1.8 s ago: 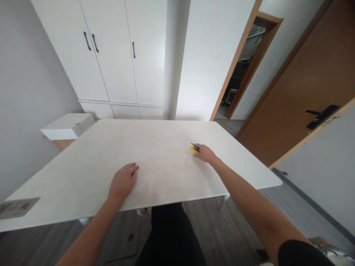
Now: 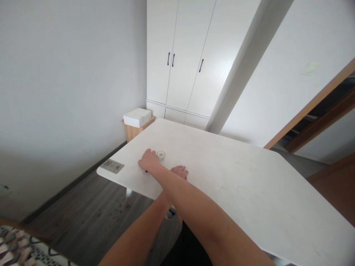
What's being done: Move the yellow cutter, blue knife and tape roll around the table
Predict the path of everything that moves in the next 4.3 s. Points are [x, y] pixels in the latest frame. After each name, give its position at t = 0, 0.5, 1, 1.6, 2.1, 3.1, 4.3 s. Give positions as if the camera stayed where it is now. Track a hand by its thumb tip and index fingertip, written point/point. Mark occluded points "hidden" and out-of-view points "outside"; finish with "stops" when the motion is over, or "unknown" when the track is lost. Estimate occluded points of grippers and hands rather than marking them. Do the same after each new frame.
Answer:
right hand: [142, 162]/[143, 155] [208, 169]/[205, 166] [235, 200]/[236, 188] [233, 196]/[235, 185] [233, 196]/[234, 185] unknown

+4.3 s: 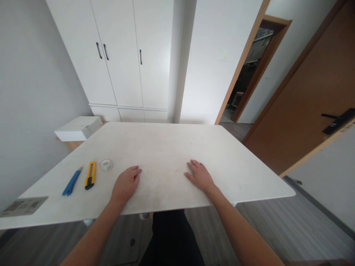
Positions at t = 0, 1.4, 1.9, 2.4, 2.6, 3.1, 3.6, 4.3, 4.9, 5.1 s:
clear tape roll: [106, 165] [106, 165] [106, 165] [106, 165] [106, 165] [106, 165] [103, 167] [170, 158] [170, 161] [170, 162]

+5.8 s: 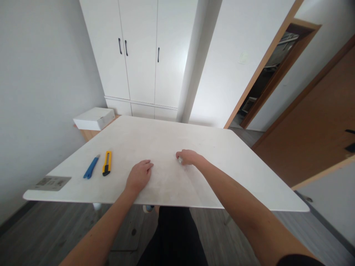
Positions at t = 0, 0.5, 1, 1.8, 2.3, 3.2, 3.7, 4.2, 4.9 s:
clear tape roll: [180, 160] [180, 159] [183, 158] [183, 158] [180, 159] [215, 163] stops
yellow box cutter: [107, 163] [107, 163] [107, 163] [107, 163] [107, 163] [107, 163] [107, 163] [107, 163] [125, 155]
right hand: [183, 164]/[177, 159] [183, 165]/[177, 159] [190, 168]/[186, 154] [199, 169]/[197, 164] [181, 164]/[177, 157] [216, 168]/[213, 160] [218, 172]/[216, 158] [154, 158]/[156, 160] [133, 158]/[136, 158]

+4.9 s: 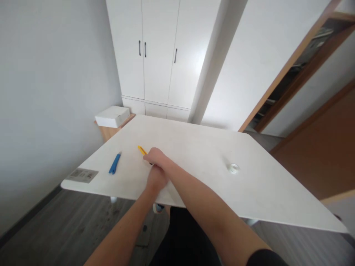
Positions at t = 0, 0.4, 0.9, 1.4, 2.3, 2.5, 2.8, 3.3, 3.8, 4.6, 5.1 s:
yellow box cutter: [145, 154] [225, 177] [233, 179] [237, 180] stops
blue utility knife: [115, 163] [115, 163] [115, 163] [115, 163] [201, 166] [238, 188] [241, 189] [255, 192] stops
right hand: [152, 158]/[154, 157] [233, 181]/[228, 176] [242, 184]/[236, 176] [147, 164]/[147, 165] [207, 168]/[202, 166] [246, 189]/[241, 187] [249, 189]/[247, 188] [189, 174]/[191, 166] [186, 175]/[189, 163] stops

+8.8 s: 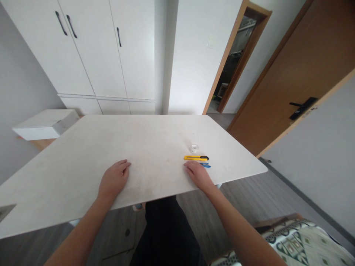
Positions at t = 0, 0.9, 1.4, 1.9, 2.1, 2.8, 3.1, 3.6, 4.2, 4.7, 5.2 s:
clear tape roll: [194, 149] [194, 149] [194, 149] [192, 149] [191, 149] [82, 155] [85, 158] [88, 160] stops
yellow box cutter: [196, 158] [196, 158] [196, 158] [196, 158] [196, 158] [196, 158] [196, 158] [196, 158] [194, 159] [145, 149] [52, 173]
blue utility knife: [204, 165] [204, 165] [204, 165] [204, 165] [204, 165] [204, 165] [204, 165] [204, 165] [197, 165] [146, 158] [47, 179]
right hand: [186, 168]/[182, 167] [204, 155]/[200, 156] [201, 153]/[196, 148] [195, 154]/[189, 147] [194, 155]/[189, 148] [87, 164]/[80, 153] [88, 166]/[83, 156] [109, 161]/[105, 154] [199, 167]/[198, 162] [147, 159]/[147, 162] [53, 187]/[59, 176]

